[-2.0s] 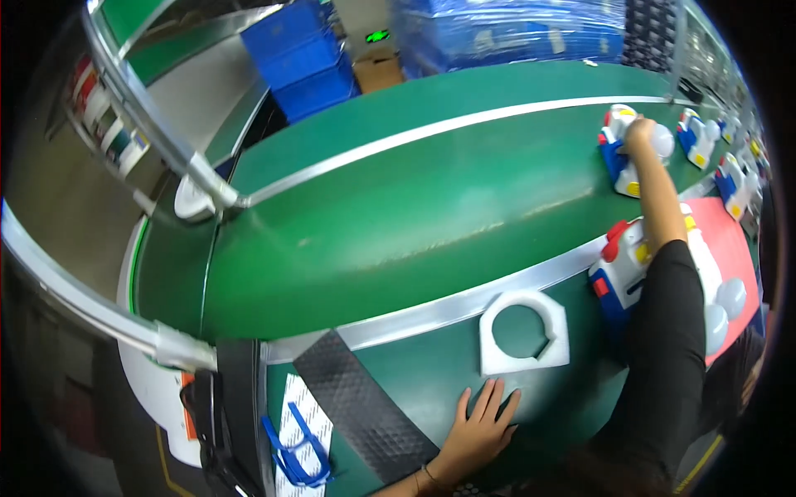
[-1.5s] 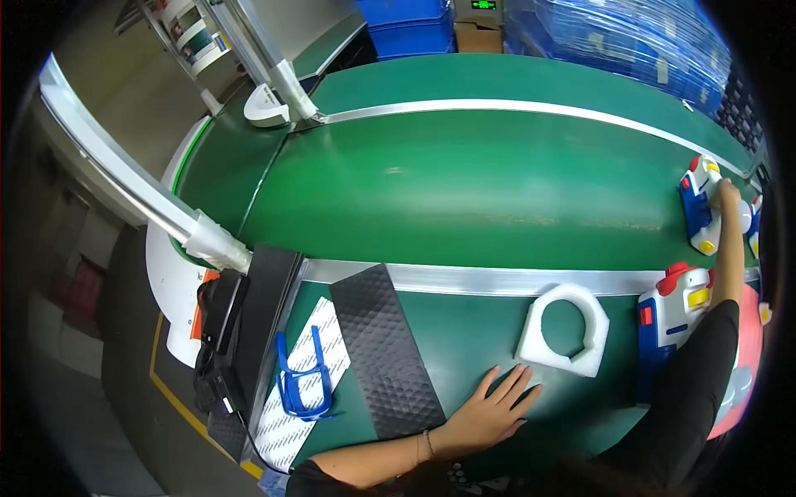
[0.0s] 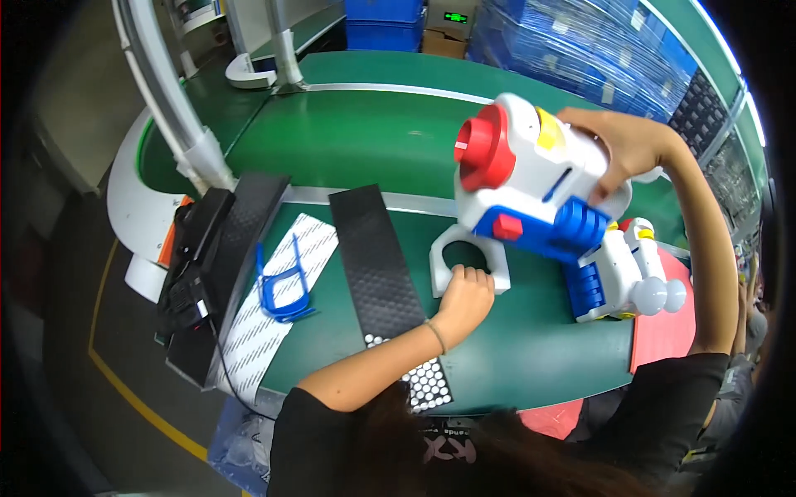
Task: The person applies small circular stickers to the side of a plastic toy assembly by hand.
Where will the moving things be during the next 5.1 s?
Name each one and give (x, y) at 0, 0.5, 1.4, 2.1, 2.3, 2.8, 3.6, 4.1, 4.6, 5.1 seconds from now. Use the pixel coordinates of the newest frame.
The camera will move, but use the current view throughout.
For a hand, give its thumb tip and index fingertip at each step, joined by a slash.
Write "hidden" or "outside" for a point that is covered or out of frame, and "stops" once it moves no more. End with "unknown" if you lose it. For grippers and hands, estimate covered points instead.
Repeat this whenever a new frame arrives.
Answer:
white and blue plastic toy: (535, 180) (484, 259) (475, 245) (488, 242) stops
white foam ring stand: (469, 261) (470, 267) (472, 285) stops
left hand: (480, 291)/(477, 285) (414, 266)/(399, 232) (356, 376)/(341, 347) (354, 356)/(345, 331) (359, 351)/(378, 343) (387, 381)/(397, 358) (376, 384)/(383, 358) (387, 381)/(388, 357) (383, 375)/(391, 352) (374, 367)/(387, 350)
right hand: (598, 201)/(553, 132) (523, 249)/(484, 225) (469, 192)/(471, 186) (426, 365)/(444, 344) (421, 364)/(433, 346) (435, 363)/(442, 343) (424, 372)/(416, 350) (430, 369)/(420, 349) (432, 369)/(422, 347) (427, 370)/(425, 359)

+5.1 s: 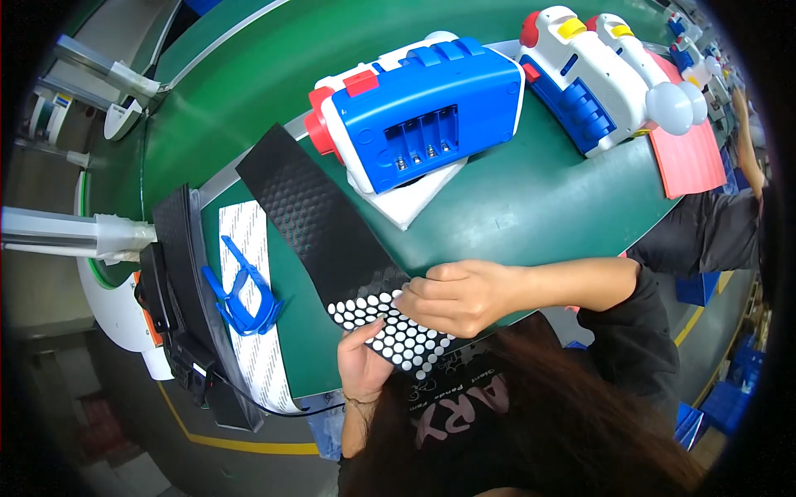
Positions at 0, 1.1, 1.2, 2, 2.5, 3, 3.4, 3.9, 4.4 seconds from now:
small round black sticker: hidden hidden hidden (389, 132) (359, 139) (364, 139) (368, 142) (362, 142) (368, 138)
small round black sticker: hidden (400, 273) (399, 278) (405, 77) hidden hidden hidden hidden (511, 86)
left hand: (376, 324)/(383, 294) (375, 318)/(380, 290) (375, 318)/(379, 288) (316, 243)/(278, 195) (374, 163)/(337, 92) (371, 163)/(337, 93) (374, 163)/(335, 93) (373, 160)/(336, 93) (385, 163)/(333, 94)
right hand: (428, 310)/(419, 300) (435, 295)/(402, 275) (437, 298)/(402, 281) (403, 140)/(414, 77) (369, 146)/(384, 107) (373, 146)/(399, 120) (374, 149)/(403, 122) (367, 148)/(396, 125) (519, 95)/(517, 84)

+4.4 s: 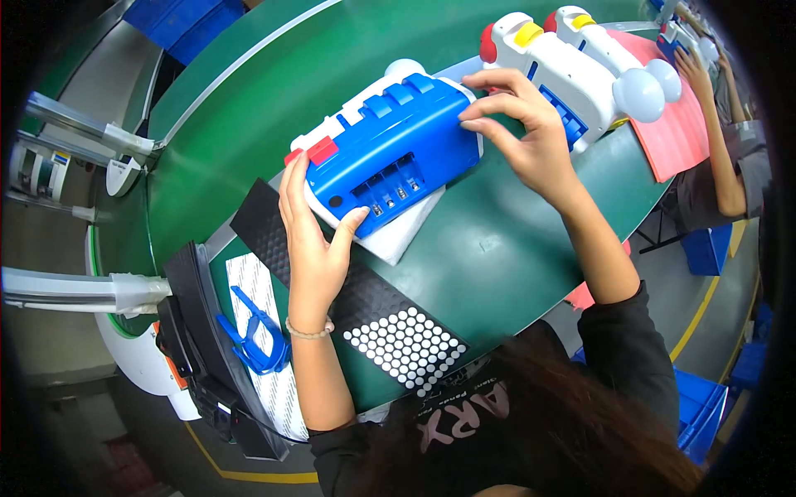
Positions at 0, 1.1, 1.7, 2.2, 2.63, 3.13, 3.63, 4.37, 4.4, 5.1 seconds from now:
black sticker sheet with white dots: (352, 291) (352, 291) (342, 299) (356, 299) (352, 300) (355, 295) (360, 287) (372, 289) stops
left hand: (361, 211)/(304, 156) (349, 243)/(293, 183) (349, 351)/(346, 338) (381, 346)/(380, 350) (380, 344)/(377, 355) (379, 342)/(377, 353) (381, 340)/(378, 334) (297, 181)/(287, 150) (296, 180)/(301, 146) (378, 211)/(299, 157)
right hand: (475, 123)/(470, 113) (506, 105)/(509, 84) (413, 343)/(386, 325) (377, 344)/(368, 333) (375, 344)/(371, 337) (376, 341)/(373, 333) (378, 334)/(371, 323) (375, 231)/(377, 211) (373, 231)/(376, 210) (452, 173)/(459, 165)

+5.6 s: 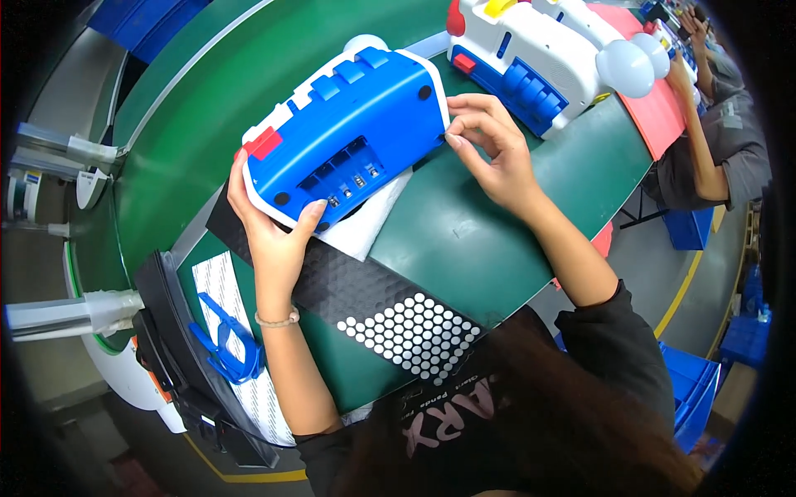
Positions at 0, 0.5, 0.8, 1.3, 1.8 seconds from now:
white and blue plastic toy: (346, 139) (345, 136) (355, 145) (450, 131) (486, 89)
left hand: (325, 201)/(243, 154) (323, 203)/(245, 155) (344, 231)/(263, 191) (372, 215)/(369, 182) (247, 373)/(239, 367)
right hand: (448, 143)/(449, 132) (451, 139)/(470, 132) (478, 84)/(448, 74) (530, 181)/(548, 99) (514, 120)/(569, 94)

